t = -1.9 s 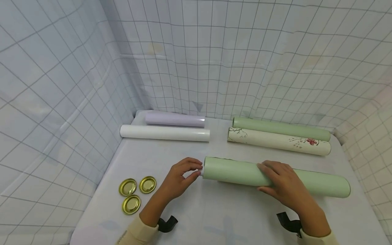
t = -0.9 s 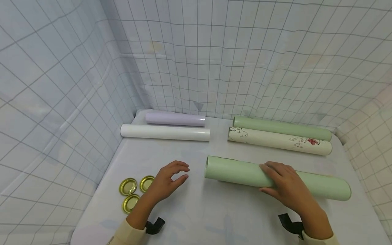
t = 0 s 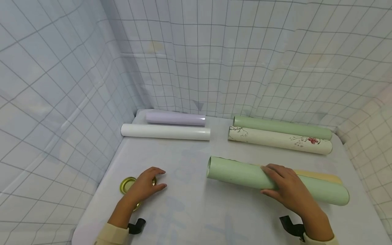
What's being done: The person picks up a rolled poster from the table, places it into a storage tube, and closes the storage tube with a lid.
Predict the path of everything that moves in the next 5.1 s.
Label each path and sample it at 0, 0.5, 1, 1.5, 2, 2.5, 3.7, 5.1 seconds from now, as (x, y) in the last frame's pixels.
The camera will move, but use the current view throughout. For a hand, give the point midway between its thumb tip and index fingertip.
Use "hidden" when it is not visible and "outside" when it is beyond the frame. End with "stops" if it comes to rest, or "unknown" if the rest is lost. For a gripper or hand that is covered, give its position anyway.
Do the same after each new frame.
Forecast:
gold metal lid: (154, 182) (154, 182) (148, 183) (153, 179) (176, 171) (193, 170) (201, 177) (218, 172)
yellow storage tube: (307, 174) (307, 174) (307, 174) (307, 174) (307, 174) (307, 174) (307, 174) (276, 161)
left hand: (160, 179) (154, 181) (149, 183) (154, 178) (175, 170) (189, 170) (199, 176) (172, 174)
right hand: (255, 180) (253, 180) (255, 181) (255, 181) (254, 181) (250, 182) (249, 186) (258, 183)

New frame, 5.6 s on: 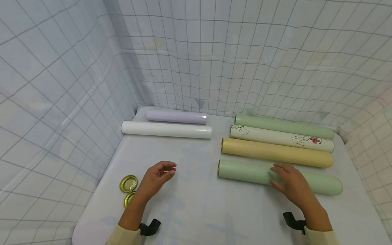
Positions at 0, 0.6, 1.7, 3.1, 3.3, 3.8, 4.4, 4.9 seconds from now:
white rolled poster: (167, 130) (167, 130) (167, 130) (166, 133) (166, 133) (166, 134) (166, 137) (167, 143)
white floral storage tube: (282, 138) (282, 138) (281, 138) (282, 140) (281, 140) (282, 141) (285, 137) (293, 143)
left hand: (169, 169) (166, 150) (173, 128) (173, 133) (173, 133) (173, 134) (173, 139) (172, 143)
right hand: (261, 175) (269, 151) (267, 135) (261, 137) (261, 137) (260, 138) (262, 135) (267, 139)

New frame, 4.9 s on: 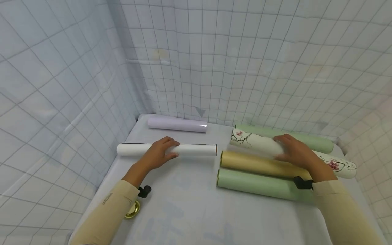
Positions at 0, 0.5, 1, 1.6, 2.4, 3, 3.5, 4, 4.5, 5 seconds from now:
white rolled poster: (167, 150) (166, 159) (166, 166) (171, 169) (171, 166) (169, 164) (173, 165) (180, 171) (185, 172) (187, 173)
white floral storage tube: (292, 152) (301, 171) (298, 188) (290, 193) (286, 190) (283, 191) (279, 191) (276, 192) (278, 194) (282, 196)
left hand: (173, 150) (170, 161) (170, 170) (175, 173) (179, 172) (184, 172) (191, 173) (198, 178) (181, 172) (166, 169)
right hand: (266, 148) (276, 170) (274, 186) (269, 192) (267, 189) (259, 190) (255, 189) (249, 191) (252, 194) (255, 194)

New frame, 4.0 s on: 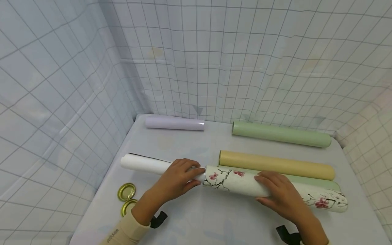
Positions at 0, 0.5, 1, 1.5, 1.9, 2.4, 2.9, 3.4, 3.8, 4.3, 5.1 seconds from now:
white rolled poster: (178, 170) (183, 171) (185, 172) (190, 176) (199, 180) (204, 178) (205, 178) (202, 181) (203, 181) hidden hidden
white floral storage tube: (274, 188) (276, 190) (280, 192) (279, 193) (278, 193) (283, 193) (282, 193) (277, 194) stops
left hand: (196, 177) (179, 171) (164, 169) (169, 174) (179, 177) (168, 169) (174, 172) (190, 181) (203, 181) (213, 185) (214, 187)

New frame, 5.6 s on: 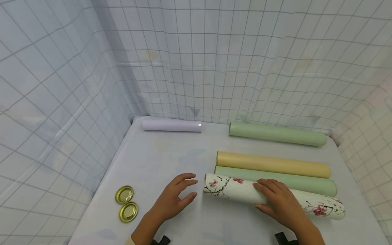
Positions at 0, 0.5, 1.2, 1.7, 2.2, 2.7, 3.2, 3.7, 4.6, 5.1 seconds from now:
gold metal lid: (124, 195) (124, 195) (124, 195) (124, 195) (124, 191) (121, 191) (123, 192) (126, 191) (171, 179) (189, 179)
left hand: (191, 188) (160, 195) (146, 192) (134, 189) (127, 189) (123, 193) (123, 192) (127, 190) (171, 183) (189, 182)

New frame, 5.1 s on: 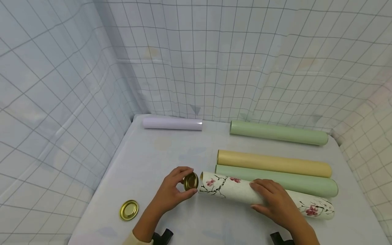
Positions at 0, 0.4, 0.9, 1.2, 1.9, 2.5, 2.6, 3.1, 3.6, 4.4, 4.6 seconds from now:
gold metal lid: (190, 182) (195, 180) (196, 182) (196, 185) (197, 186) (197, 191) (197, 191) (196, 194) (196, 194) (194, 189) (194, 189)
left hand: (190, 181) (193, 179) (194, 181) (193, 184) (193, 186) (194, 190) (194, 191) (192, 192) (192, 192) (190, 186) (190, 188)
right hand: (244, 195) (242, 196) (241, 196) (242, 198) (240, 199) stops

